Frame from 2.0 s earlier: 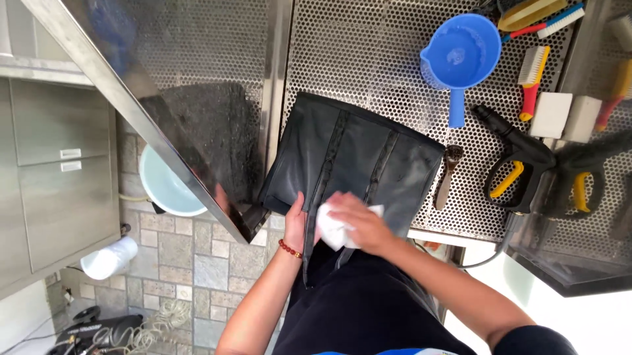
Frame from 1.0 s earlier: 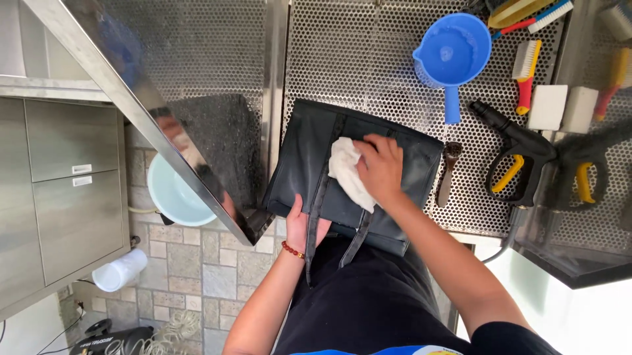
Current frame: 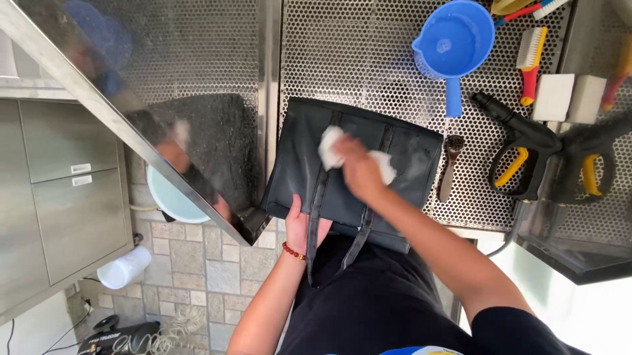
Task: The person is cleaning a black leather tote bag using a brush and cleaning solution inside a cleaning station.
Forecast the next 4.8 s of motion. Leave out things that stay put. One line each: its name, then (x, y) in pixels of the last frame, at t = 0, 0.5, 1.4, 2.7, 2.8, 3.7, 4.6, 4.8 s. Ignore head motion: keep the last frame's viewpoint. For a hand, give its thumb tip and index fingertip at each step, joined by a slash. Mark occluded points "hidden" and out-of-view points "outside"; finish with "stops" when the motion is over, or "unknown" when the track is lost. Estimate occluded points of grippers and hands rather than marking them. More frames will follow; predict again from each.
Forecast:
white cloth: (354, 156) (380, 135) (361, 166) (371, 179) (386, 163) (338, 226) (497, 225) (497, 225)
brown wooden brush: (449, 167) (449, 167) (449, 167) (449, 167) (449, 167) (449, 167) (461, 159) (481, 148)
left hand: (295, 192)/(325, 183) (318, 205)/(333, 196) (308, 198)/(327, 190) (305, 197)/(328, 191) (304, 198)/(326, 192) (297, 195)/(322, 196) (296, 196)/(314, 187) (287, 200)/(304, 185)
right hand: (342, 168)/(330, 159) (377, 146)/(363, 131) (357, 168)/(344, 155) (369, 180)/(356, 167) (378, 167)/(365, 154) (338, 224)/(319, 217) (445, 181)/(461, 173) (465, 168)/(472, 164)

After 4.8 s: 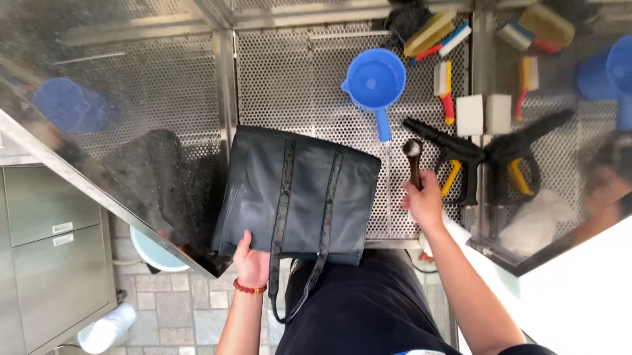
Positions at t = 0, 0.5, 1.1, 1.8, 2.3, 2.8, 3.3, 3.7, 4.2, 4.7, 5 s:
brown wooden brush: (414, 162) (375, 83) (410, 43) (434, 61) (382, 98) (310, 190) (303, 183) (285, 236) (287, 212) (289, 230) (304, 229)
left hand: (246, 230)/(263, 214) (249, 243)/(266, 223) (233, 245)/(260, 217) (248, 255)/(265, 222) (239, 261)/(264, 221) (235, 258)/(272, 217) (230, 266)/(274, 219) (226, 259)/(280, 227) (228, 268)/(279, 219) (220, 251)/(276, 233) (214, 253)/(279, 205)
right hand: (406, 181)/(413, 177) (386, 95)/(388, 84) (416, 60)/(422, 48) (438, 64)/(426, 67) (389, 114)/(392, 106) (318, 200)/(326, 190) (314, 192)/(321, 181) (301, 237)/(302, 228) (308, 223)/(308, 216) (313, 235)/(306, 225) (322, 233)/(320, 218)

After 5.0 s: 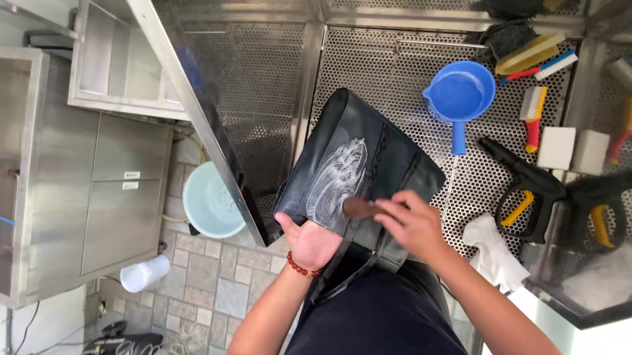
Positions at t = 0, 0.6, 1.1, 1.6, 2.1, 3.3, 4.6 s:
black leather tote bag: (359, 179) (358, 183) (359, 185) (358, 186) (359, 186) (357, 194) (354, 194)
brown wooden brush: (362, 208) (361, 196) (362, 198) (362, 184) (382, 134) (364, 136) (365, 134)
left hand: (273, 211)/(339, 183) (277, 218)/(337, 191) (282, 227)/(340, 195) (282, 231)/(334, 200) (280, 236)/(332, 205) (291, 246)/(341, 213) (288, 250)/(327, 208)
right hand: (378, 218)/(380, 202) (374, 207)/(378, 192) (375, 206)/(380, 200) (374, 192)/(380, 191) (390, 147)/(396, 142) (372, 152)/(378, 138) (373, 149)/(381, 141)

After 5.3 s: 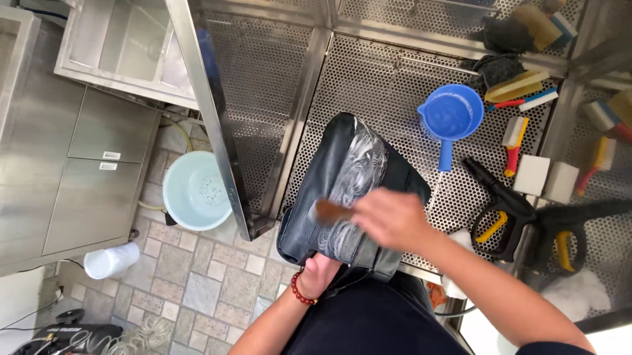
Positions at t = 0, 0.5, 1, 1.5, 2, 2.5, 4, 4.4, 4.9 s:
black leather tote bag: (353, 199) (355, 195) (354, 194) (355, 188) (358, 191) (356, 192) (355, 209) (349, 210) (343, 221)
brown wooden brush: (336, 212) (332, 247) (340, 238) (329, 233) (339, 227) (346, 221) (353, 164) (378, 154) (350, 194)
left hand: (306, 261)/(348, 219) (356, 289)/(371, 247) (350, 286)/(366, 235) (290, 235)/(342, 218) (278, 226)/(337, 200) (278, 226)/(334, 199) (295, 250)/(341, 214) (294, 249)/(339, 214) (271, 252)/(294, 246)
right hand: (354, 218)/(357, 206) (354, 250)/(356, 237) (363, 241)/(362, 228) (350, 243)/(351, 228) (353, 240)/(356, 227) (357, 233)/(363, 226) (360, 178)/(366, 167) (382, 167)/(387, 158) (356, 204)/(359, 197)

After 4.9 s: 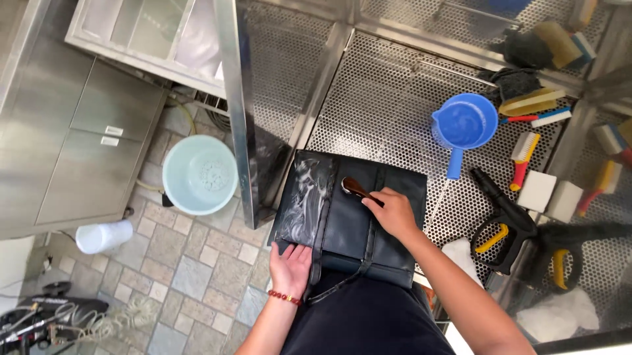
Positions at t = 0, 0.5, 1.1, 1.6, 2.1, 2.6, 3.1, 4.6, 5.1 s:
black leather tote bag: (349, 217) (348, 204) (366, 204) (369, 211) (379, 206) stops
brown wooden brush: (359, 191) (349, 152) (365, 162) (386, 187) (391, 164) (377, 169) (344, 195) (307, 218) (323, 205)
left hand: (272, 240)/(295, 237) (240, 261)/(243, 268) (320, 167)/(306, 158) (323, 151)/(318, 157) (332, 156)/(347, 153) (319, 146)/(347, 155) (312, 141)/(343, 151) (339, 148)/(335, 151) (329, 151)/(332, 154)
right hand: (364, 202)/(368, 195) (352, 162)/(360, 158) (368, 175)/(375, 168) (385, 199)/(392, 194) (392, 178)/(398, 173) (381, 183)/(390, 180) (354, 205)/(362, 195) (316, 224)/(315, 218) (334, 215)/(336, 208)

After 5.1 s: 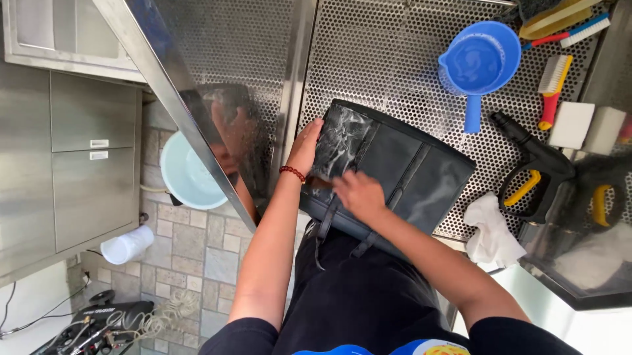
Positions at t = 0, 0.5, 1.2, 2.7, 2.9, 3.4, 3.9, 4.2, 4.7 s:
black leather tote bag: (385, 176) (384, 173) (381, 166) (374, 170) (375, 168) (373, 166) (368, 162) (367, 160) (372, 160)
brown wooden brush: (323, 183) (348, 167) (364, 138) (367, 158) (347, 189) (354, 186) (359, 192) (374, 170) (361, 182)
left hand: (318, 124)/(323, 123) (306, 137)/(318, 124) (321, 173)/(309, 161) (332, 216)/(338, 197) (333, 218)/(336, 201) (345, 221)/(350, 195) (343, 221)/(351, 190) (341, 219)/(349, 188) (339, 218)/(343, 182)
right hand: (336, 192)/(337, 184) (357, 176)/(360, 168) (382, 138)/(387, 133) (368, 179)/(370, 177) (357, 195)/(360, 188) (365, 185)/(366, 177) (371, 191)/(374, 180) (382, 189)/(386, 178) (372, 191)/(375, 182)

